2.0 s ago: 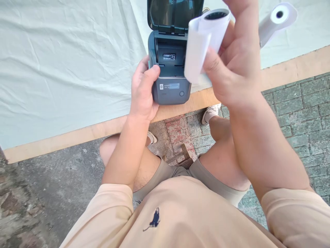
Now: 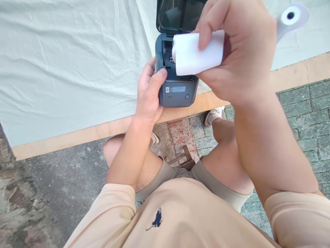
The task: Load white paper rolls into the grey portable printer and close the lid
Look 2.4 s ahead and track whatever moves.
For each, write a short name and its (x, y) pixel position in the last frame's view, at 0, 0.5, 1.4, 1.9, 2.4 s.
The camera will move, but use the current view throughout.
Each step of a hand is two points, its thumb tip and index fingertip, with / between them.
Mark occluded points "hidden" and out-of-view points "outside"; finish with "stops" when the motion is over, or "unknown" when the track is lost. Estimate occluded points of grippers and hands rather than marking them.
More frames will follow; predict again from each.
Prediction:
grey portable printer: (176, 68) (177, 68) (174, 63) (166, 48) (166, 48)
white paper roll with wide black core: (199, 52) (183, 58) (210, 35) (179, 65) (174, 73)
left hand: (166, 65)/(164, 61) (165, 63)/(165, 62) (164, 54)/(165, 62) (144, 30)/(177, 48) (130, 28)/(173, 59)
right hand: (195, 54)/(203, 54) (179, 62)/(201, 62) (195, 70)/(233, 49) (192, 74)/(203, 77) (184, 83)/(184, 86)

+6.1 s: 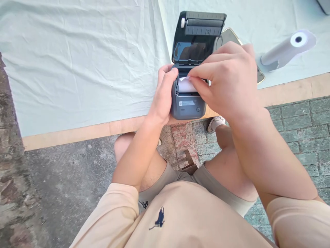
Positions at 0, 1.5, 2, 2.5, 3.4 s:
grey portable printer: (190, 79) (189, 75) (189, 86) (188, 86) (196, 74)
white paper roll with wide black core: (188, 84) (191, 88) (191, 103) (190, 103) (194, 86)
left hand: (172, 63)/(178, 67) (193, 102)/(177, 59) (191, 103)/(178, 62) (173, 80)/(178, 62) (189, 85)/(184, 59)
right hand: (192, 72)/(195, 87) (226, 62)/(235, 7) unknown

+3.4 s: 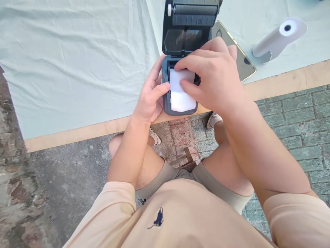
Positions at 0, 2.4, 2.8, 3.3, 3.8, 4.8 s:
white paper roll with wide black core: (183, 83) hidden (316, 37) stops
white paper roll with narrow core: (276, 40) (311, 17) (263, 35) (234, 52) (219, 62) (179, 74)
left hand: (175, 82)/(170, 56) (171, 80)/(170, 60) (172, 80)/(171, 60) (172, 81)/(174, 59) (171, 70)/(171, 58) unknown
right hand: (188, 78)/(177, 72) outside (270, 27)/(258, 7) (254, 32)/(236, 27) (233, 55)/(213, 44) (199, 102)/(182, 95)

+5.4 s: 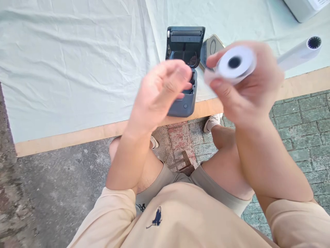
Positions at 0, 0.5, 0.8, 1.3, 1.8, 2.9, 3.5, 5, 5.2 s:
grey portable printer: (184, 77) (177, 79) (176, 81) (175, 83) (185, 87) (183, 77) (195, 85) (193, 85) (194, 78)
white paper roll with narrow core: hidden (198, 85) (203, 80) (224, 70) hidden (187, 88) (195, 100) (194, 90) (197, 89)
left hand: (189, 59)/(187, 80) (172, 69)/(167, 86) unknown
right hand: (206, 86)/(209, 69) (192, 89)/(183, 79) (199, 86)/(187, 72) (227, 63)/(207, 63) unknown

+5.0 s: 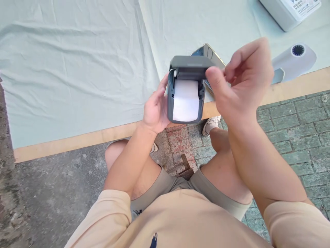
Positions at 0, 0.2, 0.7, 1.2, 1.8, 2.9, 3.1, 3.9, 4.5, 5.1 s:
grey portable printer: (187, 90) (187, 83) (189, 87) (187, 83) (188, 83) (187, 86) (187, 85) (189, 94) (188, 92) (195, 86)
white paper roll with wide black core: (290, 62) (290, 62) (290, 62) (290, 62) (290, 62) (191, 86) (187, 90) (187, 111) (186, 109) (195, 95)
white paper roll with narrow core: (186, 95) (187, 94) (209, 76) (253, 39) (251, 59) stops
left hand: (166, 83)/(175, 72) (177, 91)/(177, 73) (179, 92)/(178, 74) (176, 89)/(181, 74) (176, 90)/(180, 74) (180, 92)/(179, 73) (178, 88)/(179, 72) (184, 107)/(180, 75) (167, 90)/(173, 72) (186, 97)/(182, 74)
right hand: (202, 72)/(219, 72) (195, 77)/(201, 75) (216, 84)/(210, 65) (234, 61)/(252, 32) (272, 74)/(310, 42) (196, 91)/(192, 87) (188, 89)/(189, 94) (201, 80)/(200, 61) (191, 113)/(198, 70) (197, 93)/(194, 89)

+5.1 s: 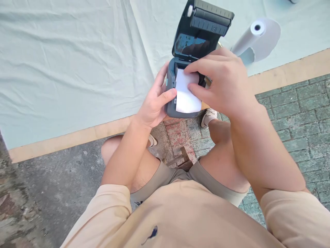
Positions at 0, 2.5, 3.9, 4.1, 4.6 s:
grey portable printer: (188, 74) (183, 75) (182, 74) (178, 74) (178, 74)
white paper roll with wide black core: (188, 85) hidden (304, 32) stops
white paper roll with narrow core: (253, 39) hidden (248, 38) (227, 55) (190, 81)
left hand: (177, 87)/(174, 62) (172, 86)/(166, 62) (176, 78)/(170, 63) (174, 70)/(169, 64) (193, 66)/(194, 70)

